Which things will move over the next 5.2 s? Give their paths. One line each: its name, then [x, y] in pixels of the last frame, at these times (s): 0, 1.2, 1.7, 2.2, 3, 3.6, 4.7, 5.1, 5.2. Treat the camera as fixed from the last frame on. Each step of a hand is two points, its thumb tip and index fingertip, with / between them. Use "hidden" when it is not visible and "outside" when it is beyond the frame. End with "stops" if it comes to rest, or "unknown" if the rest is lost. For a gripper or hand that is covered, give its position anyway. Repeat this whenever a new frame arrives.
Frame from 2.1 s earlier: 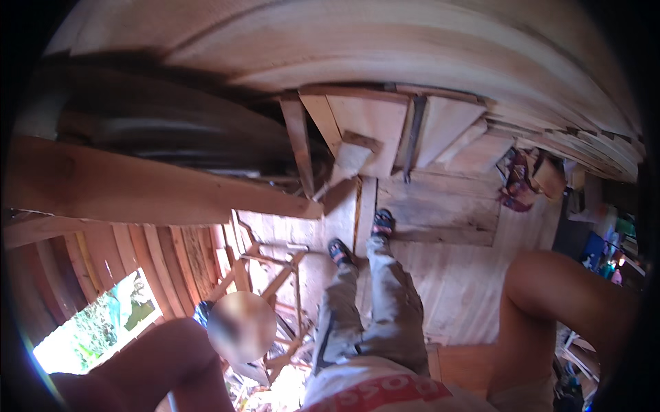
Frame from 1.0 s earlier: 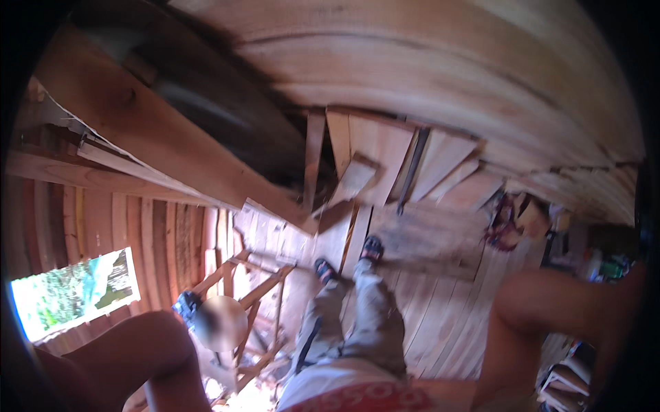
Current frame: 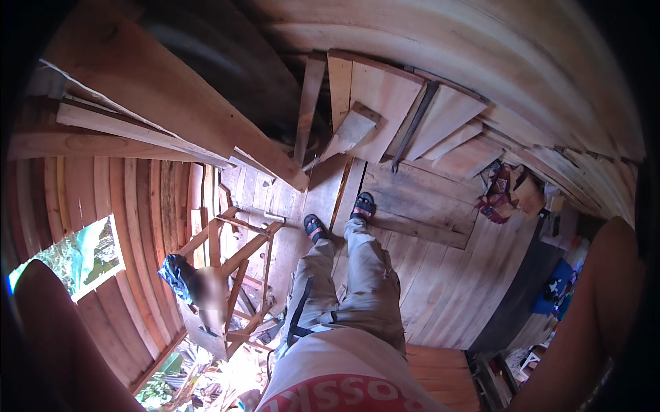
steel rebar crowbar: [416, 124] [416, 124] [410, 116] [404, 152] [375, 230] [359, 267] [346, 241] stops
short tapered wooden block: [350, 132] [350, 132] [350, 132] [358, 141] [335, 153] [356, 165] [362, 164] [355, 160] [355, 160]
right hand: [619, 201]/[634, 171] [493, 94]/[500, 79] [416, 119]/[406, 119] [419, 143]/[415, 142] [372, 221]/[373, 227] [338, 334]/[346, 333] [358, 314]/[365, 312] [355, 312]/[362, 309] [354, 311]/[362, 308]

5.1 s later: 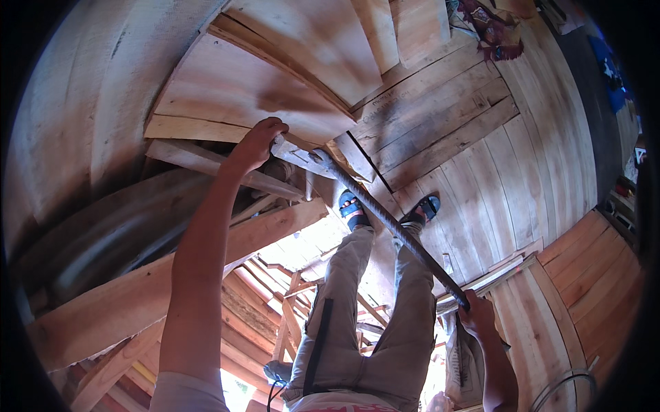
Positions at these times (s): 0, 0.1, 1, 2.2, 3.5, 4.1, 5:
steel rebar crowbar: [401, 234] [402, 236] [379, 226] [356, 194] [367, 202] [376, 216] [413, 224]
short tapered wooden block: [313, 160] [313, 160] [311, 157] [301, 155] [298, 138] [293, 142] [364, 122]
long wooden beam: [220, 167] [220, 167] [220, 167] [220, 167] [222, 164] [213, 184] [295, 150]
left hand: [268, 142]/[286, 129] [268, 143]/[286, 130] [270, 153]/[278, 127] [264, 151]/[269, 132] [207, 154]/[185, 165] [215, 179]/[192, 180] [349, 196]/[320, 171]
right hand: [462, 306]/[467, 297] [461, 306]/[466, 296] [441, 290]/[446, 281] [419, 237]/[423, 235] [431, 259]/[435, 261] [436, 270]/[440, 271] [449, 306]/[455, 311]

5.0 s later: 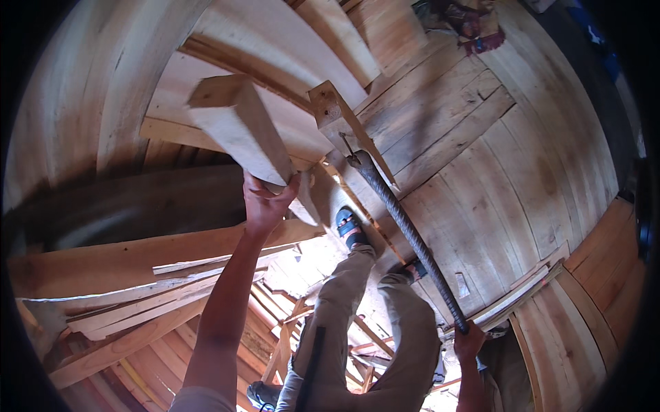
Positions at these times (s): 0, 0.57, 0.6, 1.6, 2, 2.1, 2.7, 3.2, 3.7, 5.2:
steel rebar crowbar: [410, 233] [468, 254] [471, 253] [471, 251] [466, 236] [464, 229] [473, 215] [494, 206] [503, 190] [461, 191]
short tapered wooden block: [349, 131] [440, 129] [445, 129] [456, 124] [442, 114] [440, 110] [444, 102] [441, 98] [431, 96] [418, 109]
long wooden beam: [256, 144] [369, 164] [372, 169] [370, 175] [356, 164] [355, 161] [352, 152] [352, 164] [346, 165] [345, 159]
left hand: [296, 177]/[266, 153] [385, 190]/[384, 151] [386, 193]/[389, 155] [408, 184]/[419, 156] [397, 171]/[403, 143] [397, 167]/[401, 140] [396, 153]/[399, 128] [393, 157]/[392, 133] [384, 154]/[380, 131] [372, 152]/[365, 131]
right hand: [456, 323]/[464, 329] [479, 349]/[483, 356] [480, 349]/[484, 356] [476, 349]/[477, 358] [475, 327]/[479, 335] [477, 319]/[481, 327] [488, 313]/[491, 320] [531, 315]/[536, 322] [554, 289]/[563, 296] [507, 282]/[515, 288]

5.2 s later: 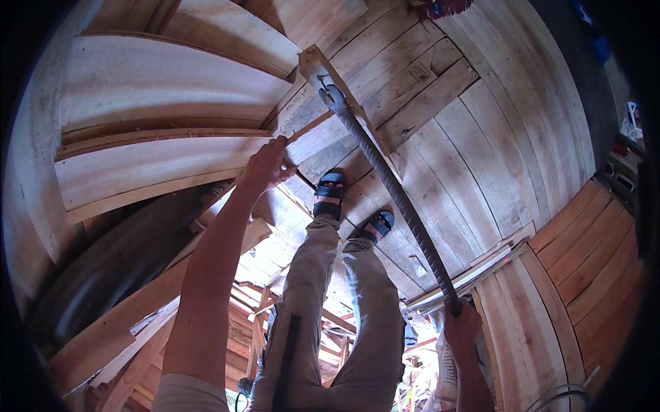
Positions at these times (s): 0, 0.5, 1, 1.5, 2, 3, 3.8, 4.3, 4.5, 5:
steel rebar crowbar: [402, 201] [392, 191] [385, 194] [389, 186] [383, 199] [424, 161] [398, 140] [389, 132] [377, 131] [363, 133]
short tapered wooden block: [349, 105] [347, 106] [346, 109] [352, 104] [347, 107] [353, 111] [355, 104] [344, 92] [342, 91] [337, 90]
long wooden beam: [275, 162] [274, 161] [274, 159] [280, 150] [281, 149] [281, 126] [286, 114] [263, 124] stops
left hand: [294, 169]/[284, 146] [290, 168]/[281, 141] [291, 167]/[283, 139] [297, 155]/[287, 127] [294, 147]/[285, 118] [296, 139]/[278, 113] [298, 122]/[283, 105] [337, 112]/[316, 106] [386, 123]/[387, 135] [386, 132]/[384, 137]
right hand: [447, 304]/[456, 309] [441, 293]/[448, 296] [431, 295]/[437, 295] [438, 285]/[442, 286] [427, 281]/[431, 282] [466, 226]/[475, 233] [445, 213]/[456, 224] [437, 212]/[449, 221] [423, 219]/[436, 227] [403, 227]/[413, 236]

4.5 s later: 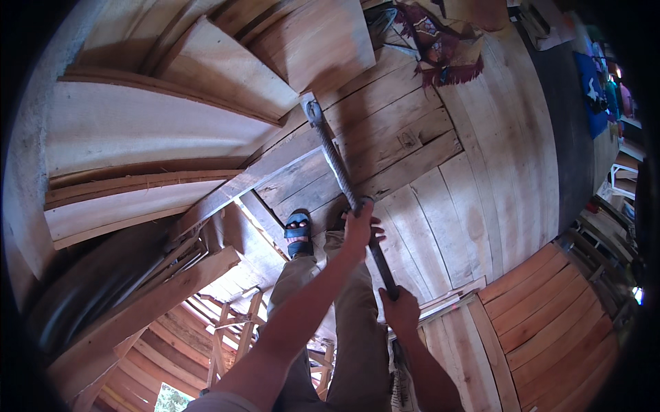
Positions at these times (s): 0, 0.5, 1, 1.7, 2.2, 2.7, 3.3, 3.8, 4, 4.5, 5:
steel rebar crowbar: [356, 205] [343, 204] [343, 201] [342, 202] [343, 183] [339, 211] [340, 211] [344, 224] [343, 236] [373, 250] [377, 248]
bent metal nail: hidden hidden hidden hidden hidden [305, 104] [302, 112] [286, 118] [277, 128] [261, 113] hidden
left hand: [367, 200]/[364, 208] [364, 209]/[361, 210] [359, 212]/[359, 211] [357, 211]/[357, 212] [353, 207]/[354, 213] [358, 212]/[351, 220] [301, 112]/[296, 122] [289, 125]/[287, 128] [278, 139]/[275, 142] [263, 124]/[258, 127] [314, 91]/[282, 95]
right hand: [382, 291]/[391, 295] [363, 293]/[370, 299] [366, 296]/[371, 297] [366, 292]/[370, 292] [366, 273]/[370, 274] [363, 281]/[365, 281] [370, 276]/[373, 279] [379, 285]/[385, 290] [383, 298]/[389, 301] [392, 318]/[397, 324] [367, 311]/[370, 320]

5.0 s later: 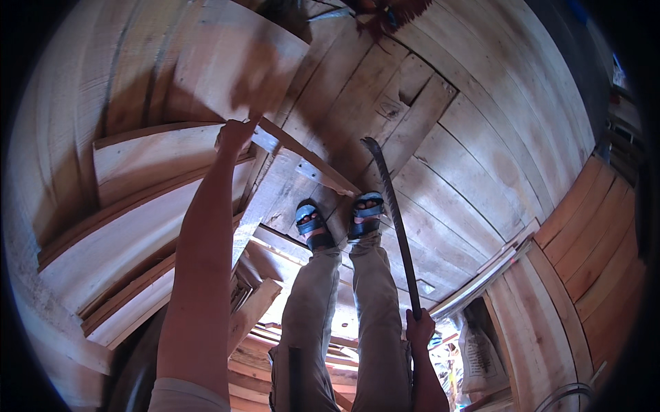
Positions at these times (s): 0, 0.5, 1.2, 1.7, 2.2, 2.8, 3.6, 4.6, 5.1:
steel rebar crowbar: [402, 240] [399, 242] [388, 240] [384, 237] [379, 225] [378, 222] [383, 240] [375, 231] [378, 231]
short tapered wooden block: [301, 160] [317, 155] [328, 157] [331, 163] [339, 154] [343, 158] [334, 173] stops
long wooden beam: [258, 207] [258, 207] [258, 207] [258, 207] [258, 207] [258, 207] [258, 207] [254, 188] [243, 214]
left hand: [261, 114]/[238, 131] [272, 125]/[265, 123] [271, 134]/[277, 112] [283, 149]/[276, 123] [285, 119]/[276, 123] [288, 119]/[276, 129] [293, 144]/[291, 138] [288, 188]/[280, 187] [290, 208]/[284, 206]
right hand: [409, 311]/[415, 318] [397, 314]/[402, 321] [404, 315]/[409, 320] [408, 308]/[414, 312] [422, 302]/[434, 305] [417, 314]/[428, 317] [428, 331]/[442, 329] [421, 326]/[436, 322] [437, 329]/[452, 327]

